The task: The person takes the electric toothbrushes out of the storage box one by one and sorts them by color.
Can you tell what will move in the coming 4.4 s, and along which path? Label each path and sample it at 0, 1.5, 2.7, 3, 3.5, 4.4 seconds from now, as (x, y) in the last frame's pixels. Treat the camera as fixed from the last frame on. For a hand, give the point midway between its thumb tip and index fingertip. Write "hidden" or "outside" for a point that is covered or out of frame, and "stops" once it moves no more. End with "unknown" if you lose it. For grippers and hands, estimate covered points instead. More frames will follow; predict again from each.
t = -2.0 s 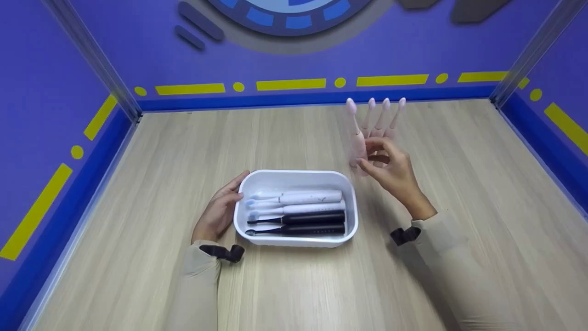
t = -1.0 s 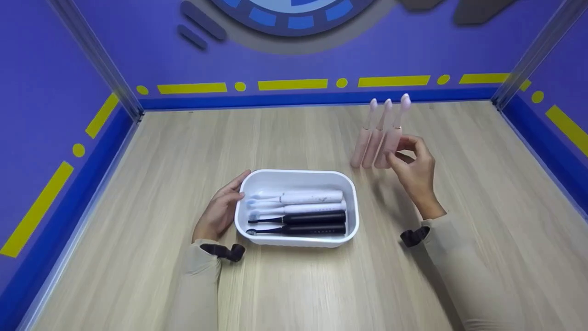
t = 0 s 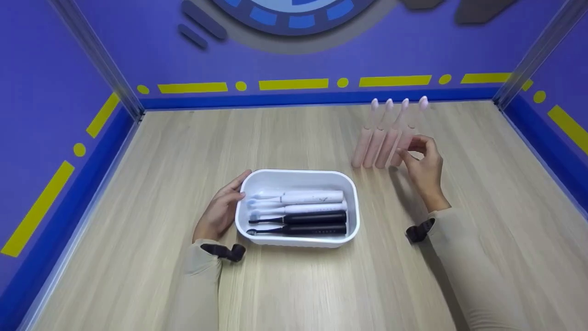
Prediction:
right hand: (408, 148) (405, 148) (414, 143) (412, 143) (398, 144) (358, 157)

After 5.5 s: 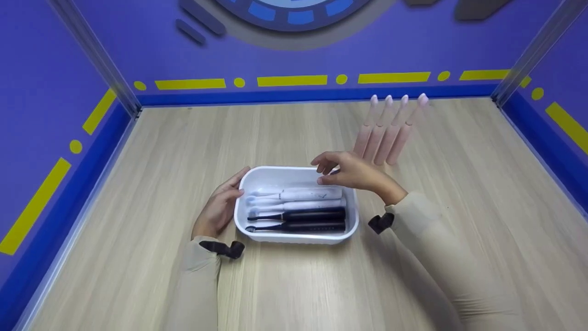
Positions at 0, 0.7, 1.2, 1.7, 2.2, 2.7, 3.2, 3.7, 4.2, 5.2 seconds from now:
right hand: (319, 177) (311, 189) (313, 191) (312, 196) (313, 199) (315, 200) (316, 200) (318, 201) (317, 202) (317, 193)

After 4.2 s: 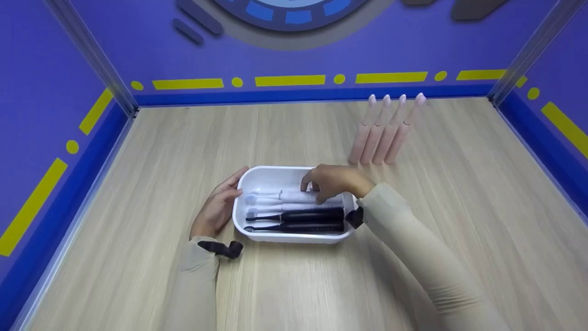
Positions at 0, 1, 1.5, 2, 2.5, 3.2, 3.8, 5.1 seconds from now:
white electric toothbrush with gray markings: (295, 195) (292, 185) (292, 170) (303, 153) (319, 137) (342, 134) (351, 140) (363, 144)
right hand: (316, 201) (316, 192) (317, 182) (324, 168) (335, 154) (350, 152) (358, 159) (365, 161)

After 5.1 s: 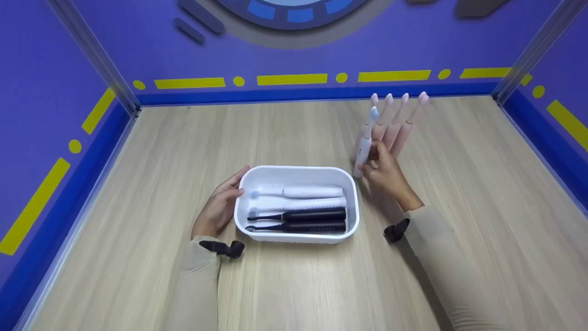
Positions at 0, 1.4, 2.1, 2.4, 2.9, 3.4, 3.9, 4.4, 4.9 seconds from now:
right hand: (367, 160) (368, 162) (372, 158) (375, 156) (373, 159) (357, 164) (342, 169) (328, 174) (318, 175)

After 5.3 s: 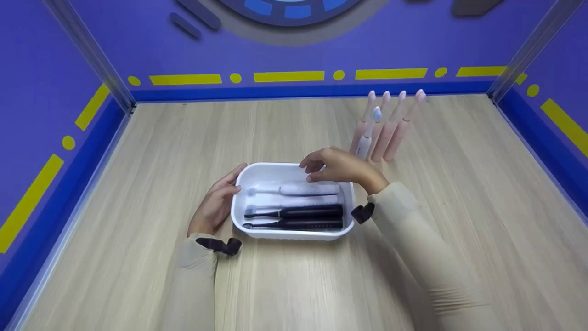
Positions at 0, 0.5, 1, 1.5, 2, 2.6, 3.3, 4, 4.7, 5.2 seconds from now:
plain white electric toothbrush: (294, 190) (294, 190) (294, 190) (294, 190) (293, 191) (293, 191) (292, 189) (290, 185) (292, 173) (298, 166)
right hand: (308, 177) (305, 181) (302, 186) (302, 193) (302, 193) (302, 192) (303, 191) (299, 189) (301, 179) (307, 174)

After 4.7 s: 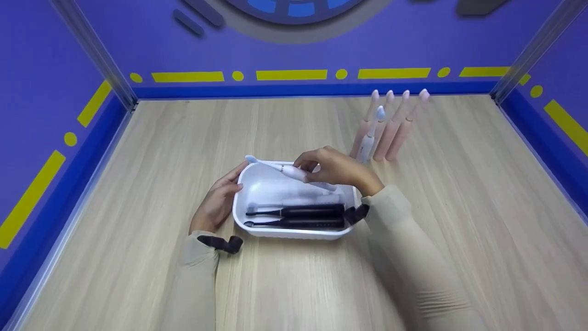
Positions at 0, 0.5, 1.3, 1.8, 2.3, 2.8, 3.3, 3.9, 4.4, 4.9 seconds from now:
plain white electric toothbrush: (294, 172) (300, 165) (324, 145) (346, 135) (371, 133) (382, 136) (386, 138) (386, 142) stops
right hand: (303, 178) (309, 173) (330, 155) (351, 147) (372, 144) (385, 148) (387, 149) (389, 151) (386, 152) (384, 153)

